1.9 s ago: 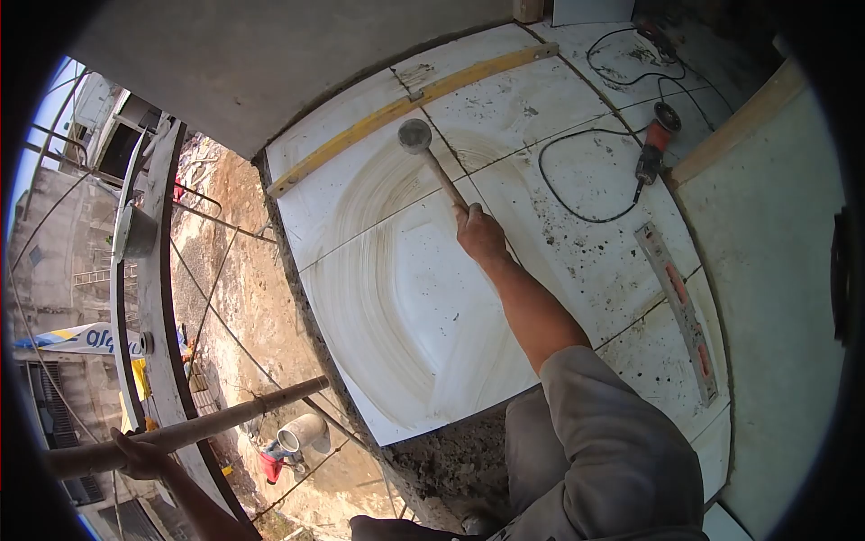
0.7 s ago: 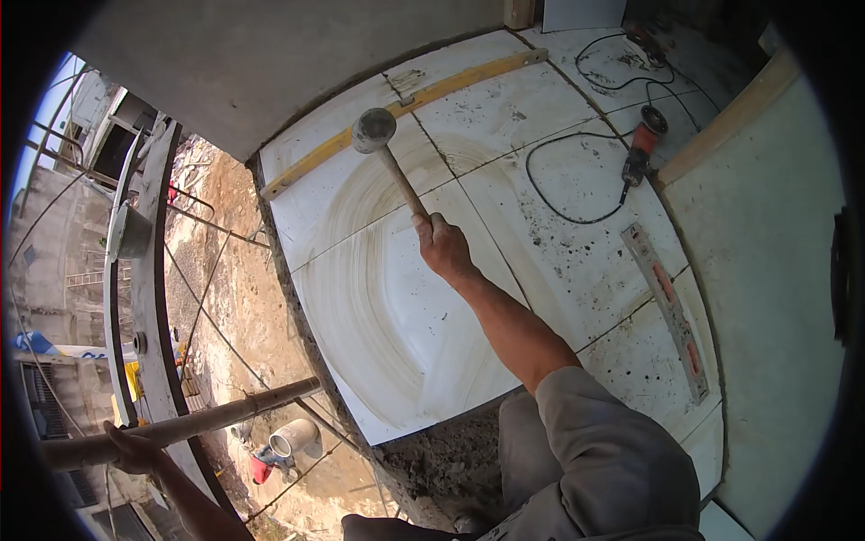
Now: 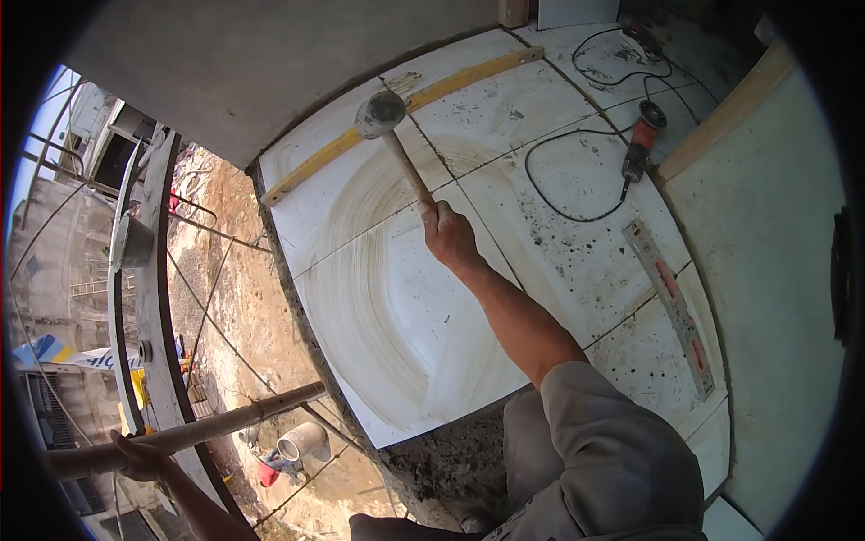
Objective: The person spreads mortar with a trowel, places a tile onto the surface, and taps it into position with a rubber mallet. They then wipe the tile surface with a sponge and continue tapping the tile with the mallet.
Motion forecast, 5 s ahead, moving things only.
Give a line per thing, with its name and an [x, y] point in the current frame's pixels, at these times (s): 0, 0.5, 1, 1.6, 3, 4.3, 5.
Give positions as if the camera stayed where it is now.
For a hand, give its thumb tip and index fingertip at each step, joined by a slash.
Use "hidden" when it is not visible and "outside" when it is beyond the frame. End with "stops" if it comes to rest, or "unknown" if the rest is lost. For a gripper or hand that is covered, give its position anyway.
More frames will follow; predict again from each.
rubber mallet with wooden handle: [396, 147] [445, 256] [561, 237] [562, 240] [563, 236] [560, 239] [568, 243]
left hand: [114, 426]/[121, 451] [112, 428]/[117, 447] [112, 428]/[117, 450] [113, 428]/[122, 453] [118, 429]/[125, 456] [307, 396]/[274, 389] [458, 189]/[447, 172]
right hand: [423, 209]/[437, 219] [471, 293]/[490, 298] [563, 275]/[572, 284] [564, 278]/[577, 283] [559, 265]/[571, 256] [559, 267]/[575, 260] [561, 269]/[577, 263]

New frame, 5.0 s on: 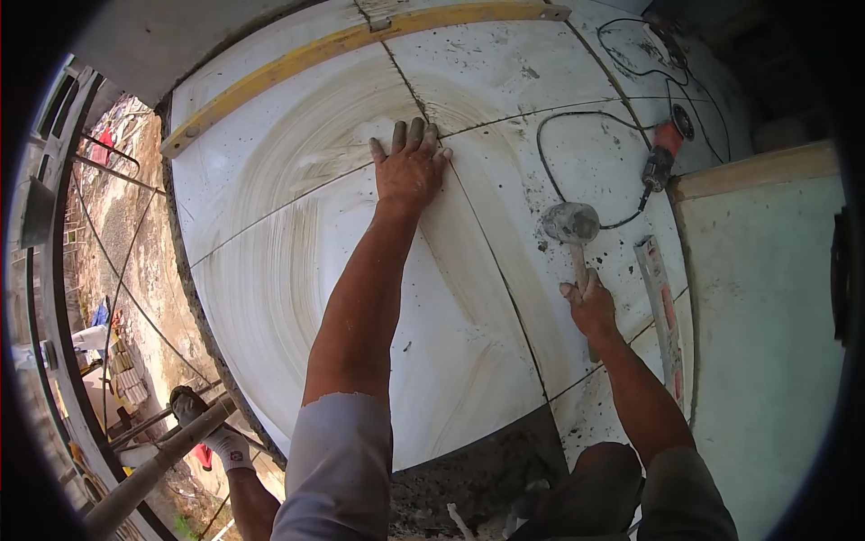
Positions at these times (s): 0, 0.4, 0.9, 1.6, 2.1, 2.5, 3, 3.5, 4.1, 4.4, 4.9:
rubber mallet with wooden handle: [577, 253] [575, 252] [579, 249] [388, 113] [387, 99] [370, 77] [448, 114] [467, 112] [487, 62] [435, 159] [423, 116]
left hand: [444, 154]/[430, 126] [445, 156]/[425, 128] [332, 161]/[305, 142] [329, 159]/[307, 139] [329, 156]/[307, 137] [329, 158]/[308, 139] [327, 157]/[307, 139] [325, 159]/[306, 140] [322, 157]/[309, 138] [322, 156]/[310, 136] [317, 153]/[305, 133]
right hand: [564, 286]/[583, 280] [564, 286]/[583, 281] [564, 286]/[580, 283] [424, 178]/[438, 199] [417, 160]/[437, 175] [405, 150]/[423, 169] [483, 206]/[479, 239] [494, 203]/[485, 245] [474, 202]/[461, 246] [467, 251]/[461, 294] [450, 213]/[446, 255]

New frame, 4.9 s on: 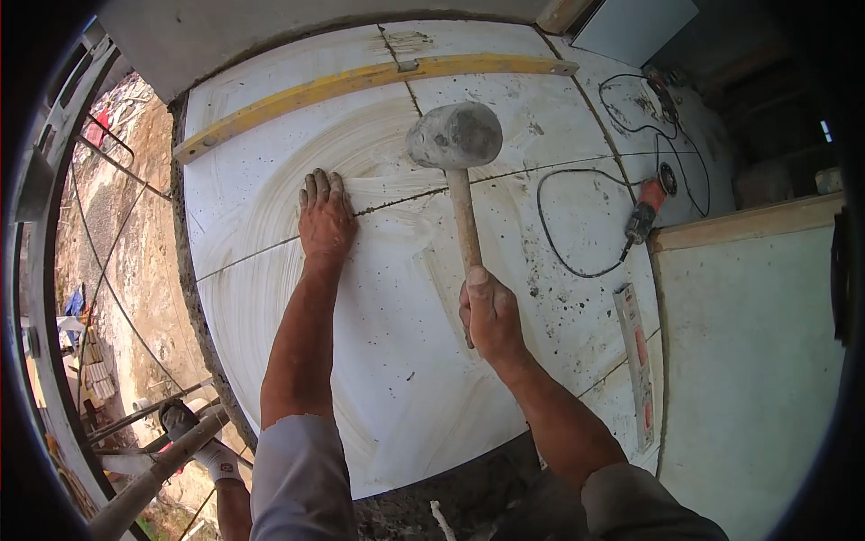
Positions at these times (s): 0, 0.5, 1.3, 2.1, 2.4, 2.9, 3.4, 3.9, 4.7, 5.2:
rubber mallet with wooden handle: [458, 179] [441, 116] [438, 242] [492, 34] [446, 72] [473, 231] [432, 192] [441, 76] [532, 255] [556, 110]
right hand: [475, 269]/[464, 302] [459, 219]/[449, 254] [467, 313]/[466, 335] [454, 93]/[433, 117] [456, 156]/[441, 189] [488, 302]/[475, 331] [456, 279]/[448, 303] [451, 162]/[445, 196] [515, 335]/[498, 358] [510, 192]/[475, 221]

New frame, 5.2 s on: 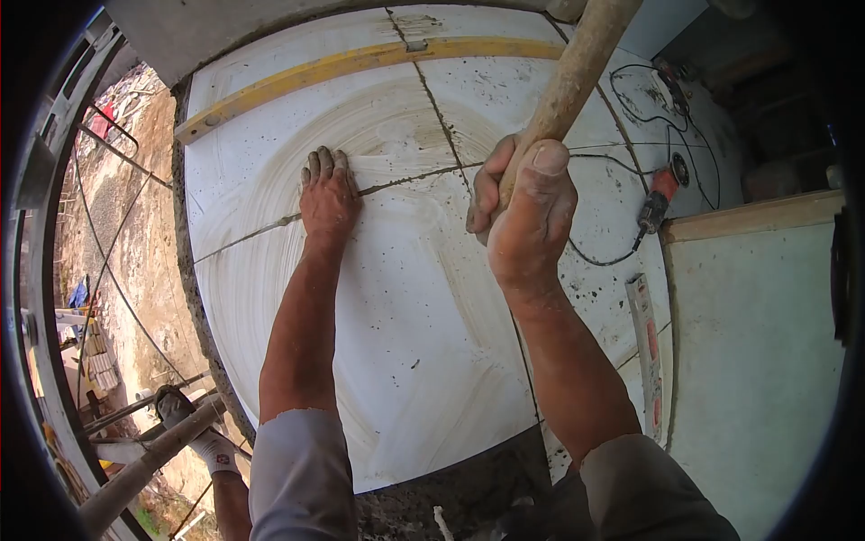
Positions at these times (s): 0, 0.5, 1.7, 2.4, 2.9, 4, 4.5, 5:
rubber mallet with wooden handle: [574, 74] [431, 50] [498, 263] [574, 310] stops
left hand: [347, 173]/[336, 151] [348, 175]/[338, 150] [347, 173]/[339, 150] [349, 173]/[339, 150] [348, 172]/[338, 150] [349, 172]/[340, 152] [371, 283]/[350, 256] [363, 347]/[327, 315]
right hand: [530, 150]/[490, 186] [427, 130]/[421, 158] [536, 332]/[546, 341] [444, 189]/[456, 161] [452, 187]/[464, 162] [617, 386]/[626, 377] [619, 488]/[634, 472] [618, 529]/[628, 533]

